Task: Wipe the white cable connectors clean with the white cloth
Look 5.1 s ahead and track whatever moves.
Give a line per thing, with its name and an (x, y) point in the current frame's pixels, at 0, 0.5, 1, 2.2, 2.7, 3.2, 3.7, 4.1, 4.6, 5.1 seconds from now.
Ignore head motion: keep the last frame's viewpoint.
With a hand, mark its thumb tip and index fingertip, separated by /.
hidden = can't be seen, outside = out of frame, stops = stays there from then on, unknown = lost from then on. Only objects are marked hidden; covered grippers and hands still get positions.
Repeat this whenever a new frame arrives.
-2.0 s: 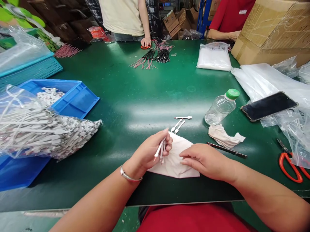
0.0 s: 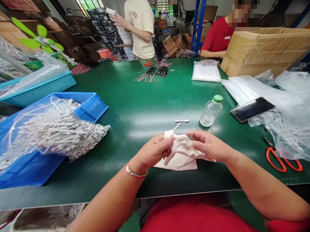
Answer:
crumpled white wiping cloth: (183, 147) (191, 154) (188, 148) (234, 116) (224, 113) (220, 128) (220, 128) (221, 126) (225, 104) (197, 134)
clear bottle with green cap: (212, 111) (212, 111) (212, 111) (212, 111) (211, 113) (225, 113) (223, 113) (224, 110) (211, 110) (208, 108)
bunch of white cable connectors: (167, 137) (172, 151) (166, 140) (175, 147) (163, 139) (168, 148) (168, 149) (169, 148) (170, 149) (171, 148)
left hand: (175, 137)/(168, 152) (186, 160)/(179, 160) (180, 138)/(174, 146) (187, 143)/(184, 151) (173, 134)/(172, 141) (173, 151)/(172, 151) (175, 151)/(173, 152) stops
right hand: (189, 145)/(182, 134) (184, 147)/(186, 151) (189, 145)/(195, 157) (234, 100)/(235, 104) (221, 100)/(227, 100) (234, 100)/(230, 105) (233, 100)/(228, 104) (235, 99)/(233, 104) (217, 104)/(223, 97) (190, 144)/(187, 151)

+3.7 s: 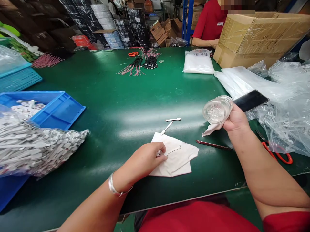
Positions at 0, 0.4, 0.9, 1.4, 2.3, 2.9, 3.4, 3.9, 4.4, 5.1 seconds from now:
crumpled white wiping cloth: (214, 127) (216, 124) (222, 100) (193, 136) (193, 136) (197, 134) (197, 135) (198, 134) stops
clear bottle with green cap: (217, 110) (219, 106) (204, 108) (202, 106) stops
right hand: (227, 95)/(222, 100) (231, 95)/(228, 99) (211, 101)/(218, 92) (183, 147)/(179, 155) (181, 152)/(181, 160) (188, 153)/(184, 159) (186, 152)/(183, 159) (185, 152)/(182, 159) (187, 153)/(184, 160) (190, 153)/(188, 160)

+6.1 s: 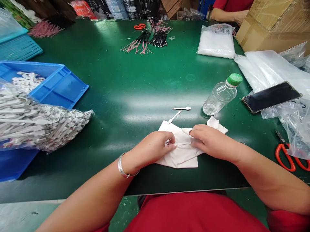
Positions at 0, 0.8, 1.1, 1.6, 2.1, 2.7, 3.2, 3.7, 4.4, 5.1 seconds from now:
crumpled white wiping cloth: (213, 126) (199, 130) (200, 132) (207, 136) (211, 153) stops
bunch of white cable connectors: (168, 142) (168, 141) (166, 136) (159, 129) (152, 132) (162, 131) (162, 133) (159, 132) (165, 122) (167, 137)
white cable connector: (182, 144) (183, 140) (183, 138) (179, 138) hidden hidden hidden hidden hidden hidden
white cable connector: (183, 108) (183, 108) (183, 108) (183, 108) (183, 108) (184, 119) (183, 131) (180, 139) hidden hidden
white cable connector: (174, 117) (174, 117) (174, 117) (174, 117) (174, 117) (174, 117) (174, 117) (174, 117) (174, 116) (186, 128)
left hand: (174, 146)/(173, 147) (177, 143)/(176, 146) (178, 139)/(176, 143) (173, 126)/(170, 134) (167, 119)/(162, 121) (177, 136)/(173, 123) (178, 133)/(178, 132) (175, 128)/(170, 136) (171, 121)/(169, 120) (178, 134)/(178, 132)
right hand: (193, 141)/(191, 140) (192, 133)/(199, 137) (194, 133)/(200, 137) (187, 151)/(193, 152) (193, 118)/(189, 118) (185, 116)/(184, 104) (191, 133)/(190, 131) (186, 145)/(191, 154) (181, 158)/(175, 156) (194, 129)/(188, 123)

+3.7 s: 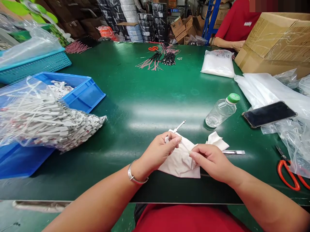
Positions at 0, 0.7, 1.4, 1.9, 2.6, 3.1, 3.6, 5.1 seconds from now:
bunch of white cable connectors: (167, 139) (170, 131) (173, 145) (169, 141) (178, 144) (186, 142) (194, 147) (85, 112)
white cable connector: (179, 126) (179, 126) (191, 138) (188, 142) hidden hidden hidden hidden
left hand: (181, 137)/(176, 144) (176, 131)/(174, 129) (183, 142)/(183, 141) (182, 137)/(177, 147) (189, 139)/(187, 142) (195, 138)/(198, 135) (203, 146)/(201, 136) (101, 119)/(112, 122)
right hand: (190, 153)/(194, 163) (185, 166)/(179, 164) (198, 139)/(193, 133) (197, 142)/(195, 149) (187, 159)/(185, 162) (190, 163)/(183, 140) (192, 169)/(183, 164) (188, 167)/(181, 147)

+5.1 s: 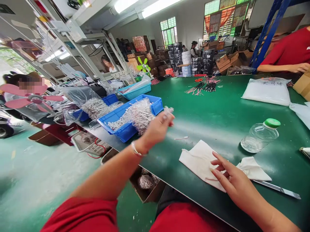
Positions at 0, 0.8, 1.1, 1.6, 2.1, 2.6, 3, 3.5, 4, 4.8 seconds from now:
crumpled white wiping cloth: (250, 169) (250, 169) (250, 169) (250, 169) (250, 169) (250, 169) (250, 169) (250, 169) (250, 169) (248, 180)
flat white cloth: (201, 162) (201, 162) (201, 162) (201, 162) (201, 162) (201, 162) (201, 162) (201, 162) (201, 162) (217, 166)
clear bag of white connectors: (139, 116) (139, 116) (139, 116) (143, 117) (144, 116) (144, 116) (143, 115) (141, 110) (143, 115) (143, 113)
bunch of white cable connectors: (168, 112) (173, 138) (170, 138) (133, 103) hidden hidden hidden hidden hidden hidden
left hand: (173, 116)/(175, 120) (168, 139)/(167, 143) (165, 138)/(165, 139) (136, 105)/(130, 108) (141, 110)/(141, 106) (139, 110)/(138, 111) (135, 99)/(134, 101) (132, 95)/(131, 96) (136, 102)/(134, 103) (219, 196)/(218, 163)
right hand: (215, 169)/(211, 153) (212, 169)/(206, 166) (212, 171)/(206, 167) (212, 171)/(206, 168) (214, 170)/(207, 168) (213, 170)/(207, 168) (213, 168)/(207, 166) (216, 166)/(210, 163) (216, 164)/(213, 159) (266, 193)/(254, 177)

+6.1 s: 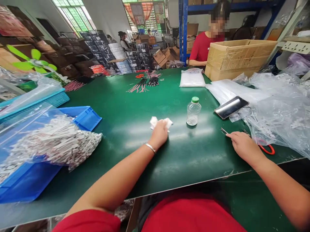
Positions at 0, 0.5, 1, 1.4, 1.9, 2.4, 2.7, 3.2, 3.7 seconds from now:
crumpled white wiping cloth: (165, 123) (164, 123) (111, 116) (176, 104) (192, 131) (129, 152) (234, 148) (189, 114) (236, 139)
flat white cloth: (157, 123) (161, 122) (106, 119) (174, 104) (188, 129) (122, 152) (226, 144) (185, 114) (230, 136)
clear bottle with green cap: (193, 111) (193, 111) (191, 110) (226, 92) (277, 96) (268, 97) (299, 97) (295, 96) (307, 94)
slim metal utility knife: (225, 131) (220, 103) (200, 99) (241, 85) (303, 101) (304, 97) outside outside outside
left hand: (168, 127)/(170, 123) (168, 128)/(172, 123) (129, 109)/(128, 108) (182, 107)/(182, 105) (185, 137)/(190, 129) (146, 154)/(148, 141) (232, 169)/(249, 165) (195, 114)/(196, 112) (231, 148)/(245, 150)
right hand: (234, 139)/(225, 136) (204, 113)/(213, 101) (189, 111)/(195, 104) (221, 96)/(234, 89) (268, 103)/(288, 91) (262, 104)/(278, 92) (291, 107)/outside (285, 104)/(308, 94) (293, 103)/outside

